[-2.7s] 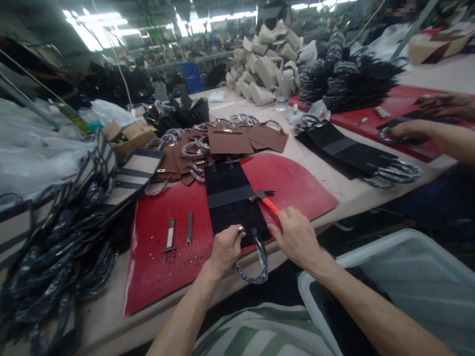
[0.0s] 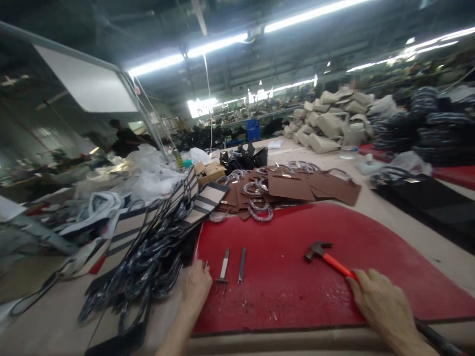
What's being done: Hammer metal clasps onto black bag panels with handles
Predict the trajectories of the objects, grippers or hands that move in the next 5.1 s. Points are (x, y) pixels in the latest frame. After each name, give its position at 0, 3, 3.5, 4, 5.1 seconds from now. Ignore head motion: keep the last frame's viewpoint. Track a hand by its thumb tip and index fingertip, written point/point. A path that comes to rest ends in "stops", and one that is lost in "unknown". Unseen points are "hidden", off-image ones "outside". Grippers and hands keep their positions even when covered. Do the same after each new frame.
black bag panel with handles: hidden (122, 184) (271, 237) (279, 247) (286, 248)
left hand: (204, 268)/(204, 269) (61, 239)/(66, 248) (259, 289)/(262, 295) (300, 330)/(301, 345) (218, 286)/(213, 293)

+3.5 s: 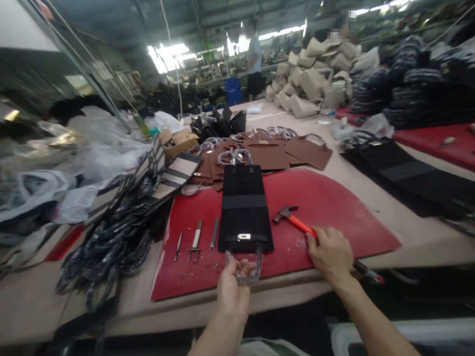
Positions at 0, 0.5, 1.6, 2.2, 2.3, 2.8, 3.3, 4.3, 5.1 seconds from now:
claw hammer with orange and black handle: (303, 226) (312, 219) (313, 222) (313, 222) (313, 222) (313, 222) (313, 222) (313, 222) (314, 227)
black bag panel with handles: (245, 206) (252, 214) (259, 215) stops
two-pronged metal punch: (196, 239) (196, 239) (196, 239) (196, 239) (196, 239) (199, 233) (212, 230) (237, 239) (241, 245)
left hand: (231, 254)/(234, 259) (266, 281)/(266, 292) (188, 257)/(186, 263) (167, 244)/(167, 248) (174, 241)/(172, 246) (201, 241)/(192, 247) (220, 234)/(216, 236) (247, 246)/(248, 242) (249, 250)/(250, 247)
right hand: (310, 233)/(314, 233) (315, 229)/(319, 223) (282, 259)/(271, 246) (271, 258)/(271, 242) (271, 258)/(271, 242) (271, 260)/(271, 244) (272, 261)/(272, 244) (271, 261)/(272, 244) (327, 252)/(332, 251)

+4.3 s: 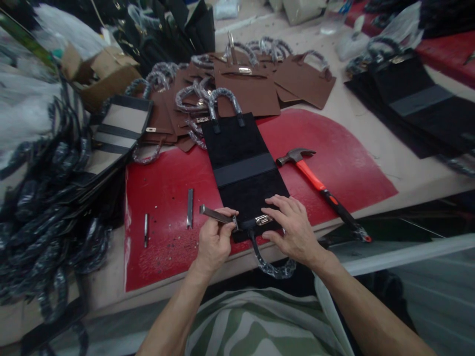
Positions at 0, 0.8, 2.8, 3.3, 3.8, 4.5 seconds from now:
claw hammer with orange and black handle: (312, 178) (311, 184) (307, 245) (317, 199) (321, 178) (321, 178)
two-pronged metal punch: (217, 216) (223, 222) (240, 218) (241, 215) (251, 212) (214, 214)
left hand: (231, 221)/(232, 215) (234, 227)/(236, 223) (239, 227)/(244, 224) (239, 228)/(244, 224) (242, 227)/(245, 226) (232, 219)/(234, 212)
right hand: (262, 230)/(261, 211) (324, 211)/(328, 208) (378, 311)/(391, 317) unknown

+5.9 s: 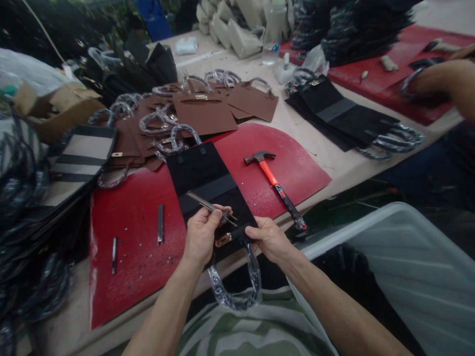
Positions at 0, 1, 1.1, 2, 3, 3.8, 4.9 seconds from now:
black bag panel with handles: (208, 193) (206, 189) (206, 189) (205, 190) (204, 192) (197, 191) (197, 191)
two-pronged metal punch: (209, 206) (213, 208) (213, 207) (217, 212) (227, 223) (214, 209) (221, 211)
left hand: (224, 208)/(225, 208) (228, 214)/(230, 211) (228, 214)/(230, 212) (231, 218)/(233, 214) (236, 228)/(240, 222) (226, 216)/(230, 212) (230, 218)/(234, 214)
right hand: (245, 230)/(245, 233) (242, 229)/(242, 233) (242, 229)/(242, 233) (245, 241)/(246, 241) (246, 238)/(245, 242) (255, 237)/(241, 230) (263, 240)/(240, 227)

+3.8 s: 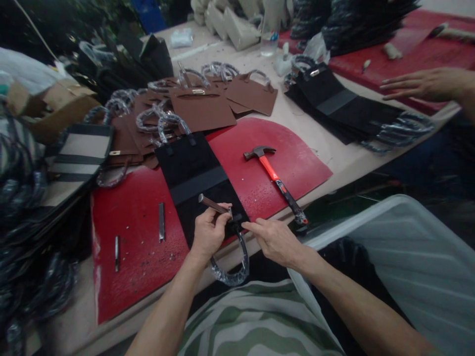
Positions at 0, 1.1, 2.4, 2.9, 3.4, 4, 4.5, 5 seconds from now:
claw hammer with orange and black handle: (270, 171) (270, 171) (280, 166) outside (310, 160) (261, 174) (265, 177) (265, 177)
two-pronged metal punch: (215, 206) (222, 208) (238, 206) (239, 205) (240, 208) (241, 202) (221, 212) (128, 221)
left hand: (227, 212)/(231, 208) (231, 214)/(235, 210) (237, 218)/(242, 214) (238, 219)/(243, 215) (237, 219)/(241, 216) (238, 217)/(240, 217) (223, 217)/(227, 212) (138, 232)/(139, 239)
right hand: (256, 232)/(242, 225) (264, 235)/(242, 222) (285, 177)/(287, 192) (369, 230)/(360, 239) unknown

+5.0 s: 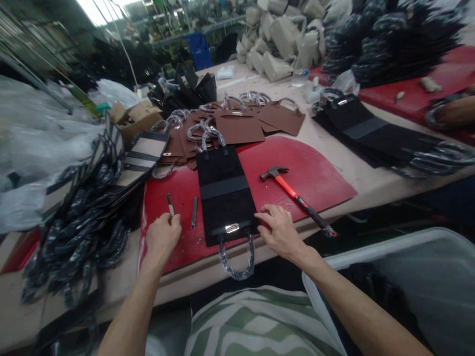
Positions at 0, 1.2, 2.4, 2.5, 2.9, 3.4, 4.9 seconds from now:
two-pronged metal punch: (171, 207) (172, 223) stops
flat dark metal chisel: (194, 212) (194, 212) (194, 212) (194, 212) (194, 212) (188, 206) (223, 215)
left hand: (179, 215)/(178, 222) (208, 244)/(222, 237) (159, 221)/(160, 224) (168, 220)/(166, 224) (189, 213)/(183, 217) (196, 210)/(192, 214) (230, 219)/(231, 217)
right hand: (261, 225)/(255, 217) (257, 230)/(246, 231) (249, 227)/(245, 215) (249, 227)/(245, 215) (249, 228)/(245, 216) (251, 231)/(245, 218) (251, 231)/(245, 217)

